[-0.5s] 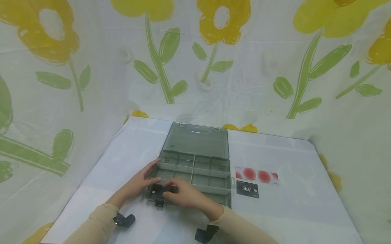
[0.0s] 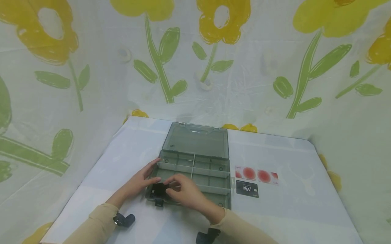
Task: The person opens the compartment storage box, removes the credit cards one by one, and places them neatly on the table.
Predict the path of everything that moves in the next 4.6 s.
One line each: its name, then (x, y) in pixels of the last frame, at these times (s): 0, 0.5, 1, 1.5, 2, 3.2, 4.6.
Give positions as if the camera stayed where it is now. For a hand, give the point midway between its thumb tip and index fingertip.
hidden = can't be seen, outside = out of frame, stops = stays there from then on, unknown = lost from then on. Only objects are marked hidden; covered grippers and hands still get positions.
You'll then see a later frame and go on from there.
black credit card: (161, 190) (159, 189) (159, 189) (160, 189) (162, 189) (192, 182) (245, 182)
right hand: (163, 189) (158, 183) (158, 184) (160, 187) (164, 186) (197, 179) (252, 178)

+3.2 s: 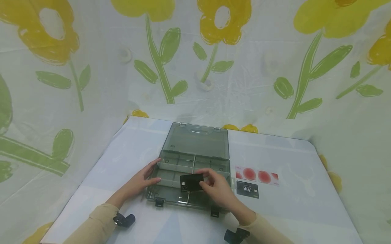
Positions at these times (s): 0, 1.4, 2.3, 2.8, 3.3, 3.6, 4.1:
black credit card: (192, 182) (246, 182) (272, 192) (272, 192) (272, 192) (272, 192) hidden
right hand: (197, 180) (253, 178) (281, 188) (278, 190) stops

